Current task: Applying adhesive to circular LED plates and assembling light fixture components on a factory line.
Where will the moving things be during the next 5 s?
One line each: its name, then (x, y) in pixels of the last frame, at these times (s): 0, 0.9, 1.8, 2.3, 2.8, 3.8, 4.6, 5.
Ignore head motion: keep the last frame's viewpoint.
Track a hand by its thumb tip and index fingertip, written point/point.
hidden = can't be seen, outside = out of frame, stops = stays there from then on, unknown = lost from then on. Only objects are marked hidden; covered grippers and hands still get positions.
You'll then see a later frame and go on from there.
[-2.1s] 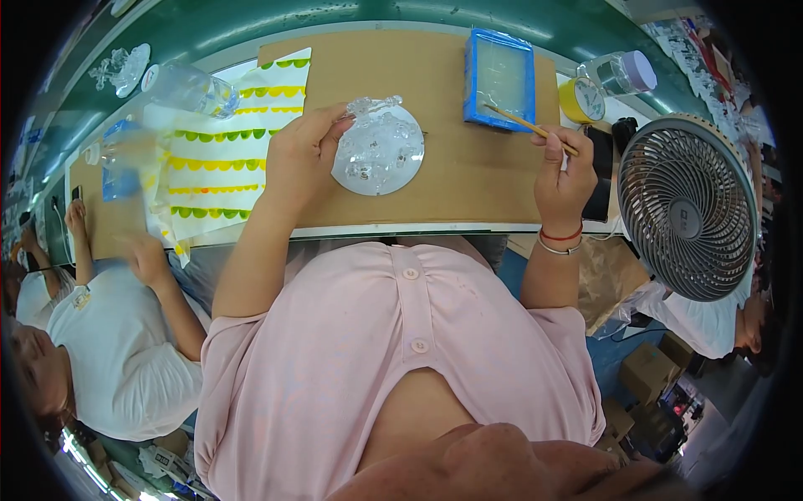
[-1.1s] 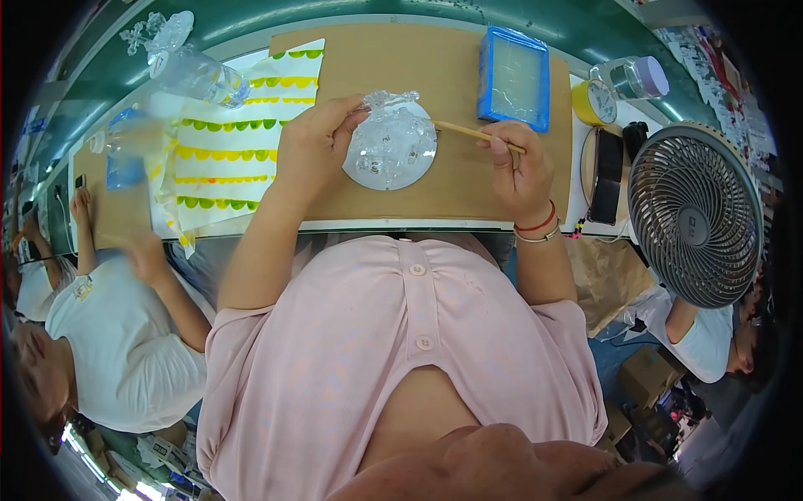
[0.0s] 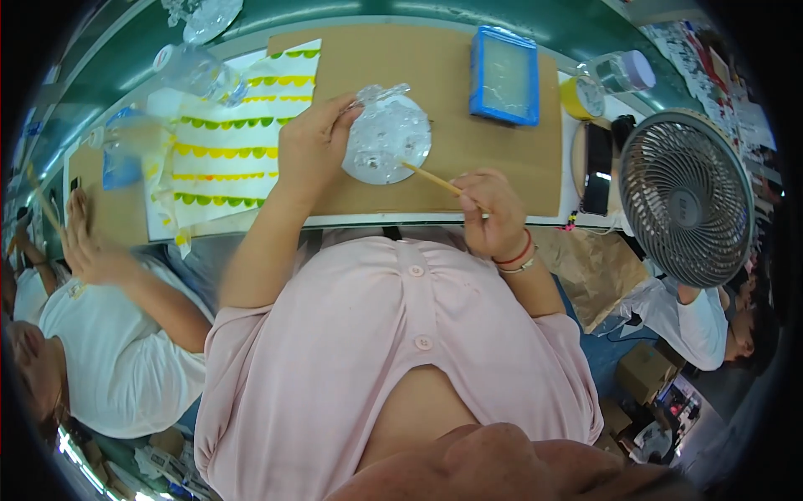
wooden glue applicator stick: (443, 184) (458, 176) (432, 192) (475, 174) (530, 168) (527, 67) (295, 88) (304, 63)
left hand: (356, 111)/(352, 99) (360, 113)/(352, 89) (368, 105)/(371, 79) (363, 113)/(360, 83) (470, 16)/(454, 12) (503, 171)/(494, 160) (323, 146)/(323, 150) (312, 125)/(328, 122)
right hand: (466, 191)/(465, 190) (475, 182)/(476, 180) (451, 202)/(453, 200) (496, 183)/(498, 183) (555, 221)/(562, 209) (484, 195)/(514, 122) unknown

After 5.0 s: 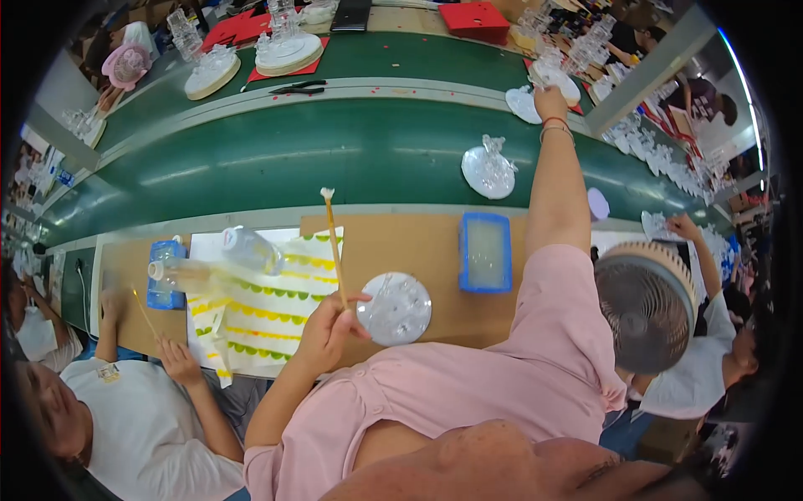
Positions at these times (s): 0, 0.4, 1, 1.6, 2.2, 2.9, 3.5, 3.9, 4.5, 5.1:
wooden glue applicator stick: (336, 257) (320, 281) (333, 262) (341, 232) (349, 256) (464, 311) (512, 286) (510, 280) (494, 320) (461, 320)
clear ornament on round white base: (524, 103) (540, 103) (498, 47) (206, 379) (202, 344) (184, 338) stops
left hand: (345, 311)/(355, 306) (340, 321)/(343, 317) (351, 311)/(348, 309) (364, 297)/(359, 289) (359, 295)/(354, 292) (426, 377)/(425, 370) (373, 308)/(378, 283) (372, 303)/(372, 283) (383, 330)/(373, 297) (388, 341)/(383, 295)
right hand: (536, 87)/(544, 87) (519, 106)/(526, 98) (505, 52)/(502, 46) (235, 365)/(226, 364) (246, 359)/(237, 353) (439, 364)/(431, 347) (520, 284)/(522, 283) (516, 277)/(519, 275) (519, 318)/(519, 316) (469, 318)/(472, 317)

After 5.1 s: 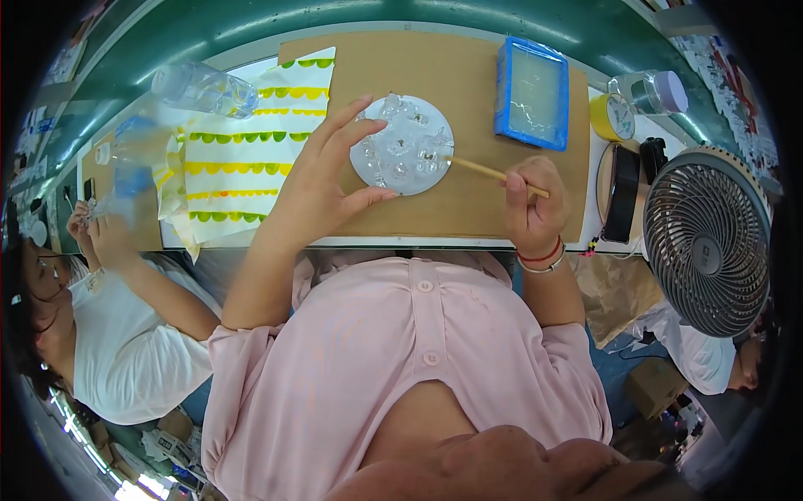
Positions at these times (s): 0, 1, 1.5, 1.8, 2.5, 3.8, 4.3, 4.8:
wooden glue applicator stick: (497, 174) (475, 203) (482, 203) (474, 205) (566, 144) (478, 207) (467, 201) (489, 195)
left hand: (390, 193)/(383, 125) (407, 195)/(387, 135) (415, 193)/(390, 136) (425, 190)/(395, 132) (369, 164)/(368, 142) (387, 169)/(377, 156) (378, 168)/(372, 154) (388, 177)/(378, 166)
right hand: (509, 173)/(514, 174) (474, 215)/(489, 207) (489, 212)/(500, 208) (494, 210)/(497, 211) (582, 143)/(584, 145) (484, 209)/(493, 212) (471, 203)/(481, 205) (495, 197)/(503, 200)

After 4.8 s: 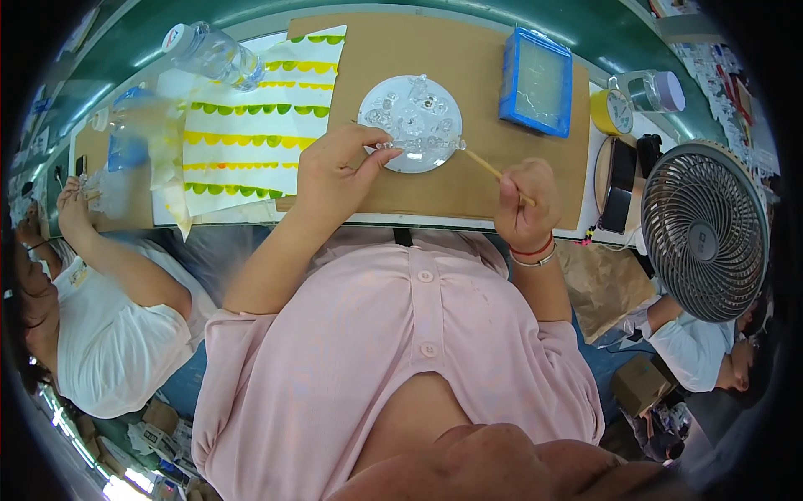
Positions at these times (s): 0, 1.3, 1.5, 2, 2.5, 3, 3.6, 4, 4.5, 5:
wooden glue applicator stick: (496, 173) (496, 166) (471, 204) (467, 203) (446, 203) (468, 199) (444, 217) (463, 206) (547, 239) (519, 154)
clear ornament on round white base: (410, 124) (392, 147) (390, 152) (389, 159) (388, 147) (390, 143) (388, 154) (384, 152) outside outside
left hand: (393, 152)/(385, 140) (396, 164)/(397, 152) (402, 172)/(402, 161) (405, 177)/(406, 167) (409, 167)/(408, 158) (411, 168)/(410, 155) (410, 170)/(411, 158) (410, 173)/(416, 156) outside (431, 150)/(415, 142)
right hand: (501, 175)/(509, 178) (502, 171)/(510, 174) (483, 205)/(491, 210) (473, 206)/(482, 208) (457, 208)/(468, 209) (477, 200)/(485, 205) (450, 222)/(455, 222) (483, 221)/(487, 221) (570, 294)/(582, 274) (529, 235)/(534, 214)

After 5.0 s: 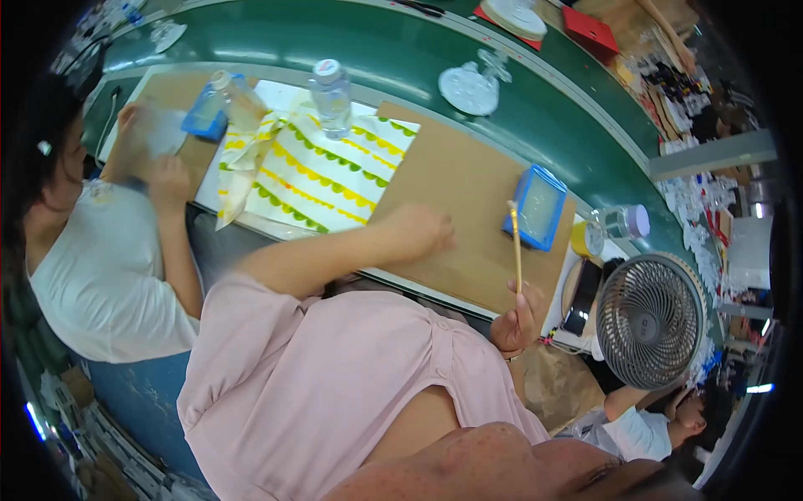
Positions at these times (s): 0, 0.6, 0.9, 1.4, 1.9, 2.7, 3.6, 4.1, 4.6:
wooden glue applicator stick: (517, 253) (437, 199) (446, 193) (452, 196) (447, 192) (448, 195) (488, 240) (472, 260) (462, 252)
clear ornament on round white base: (168, 35) (168, 35) (168, 35) (168, 35) (168, 35) (168, 35) (168, 35) (168, 35) (292, 21)
left hand: (450, 241)/(439, 232) (418, 261)/(422, 253) (426, 260)/(429, 253) (427, 264)/(430, 256) (420, 260)/(427, 249) (420, 261)/(424, 251) (379, 217)/(382, 210) (254, 0)/outside (270, 6)/(276, 8)
right hand: (511, 311)/(518, 296) (412, 245)/(411, 240) (421, 241)/(414, 226) (420, 241)/(418, 223) (414, 239)/(413, 223) (415, 238)/(413, 227) (452, 282)/(452, 270) (446, 288)/(445, 280) (439, 284)/(438, 273)

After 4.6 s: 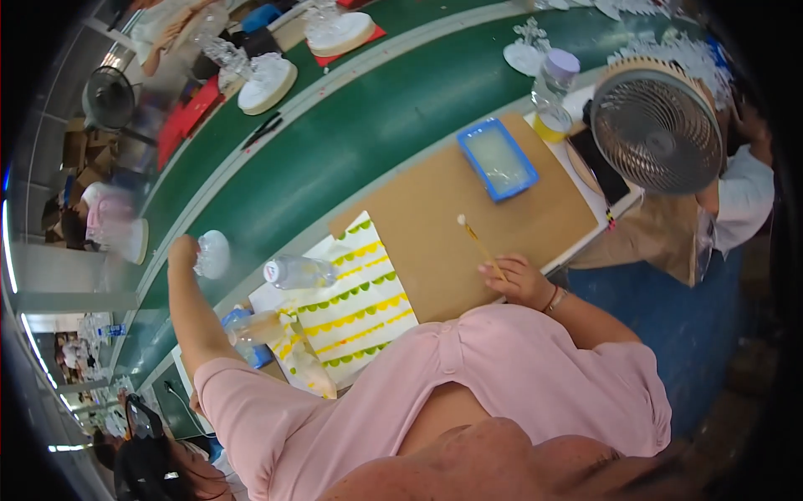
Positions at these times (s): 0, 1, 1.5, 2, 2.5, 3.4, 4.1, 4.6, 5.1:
wooden glue applicator stick: (486, 252) (555, 165) (521, 171) (524, 167) (520, 165) (527, 167) (562, 172) (509, 245) (495, 252)
clear ornament on round white base: (211, 254) (453, 255) (442, 251) (447, 258) stops
left hand: (187, 257)/(192, 254) (431, 251)/(417, 247) (420, 272)/(400, 251) (426, 268)/(415, 260) (429, 276)/(418, 259) (428, 276)/(414, 256) (429, 261)/(419, 250) stops
right hand: (498, 288)/(488, 285) (562, 158)/(559, 156) (520, 162)/(524, 159) (518, 159)/(523, 155) (515, 156)/(520, 153) (529, 155)/(533, 146) (596, 153)/(593, 158) (522, 239)/(529, 235) (497, 246)/(503, 244)

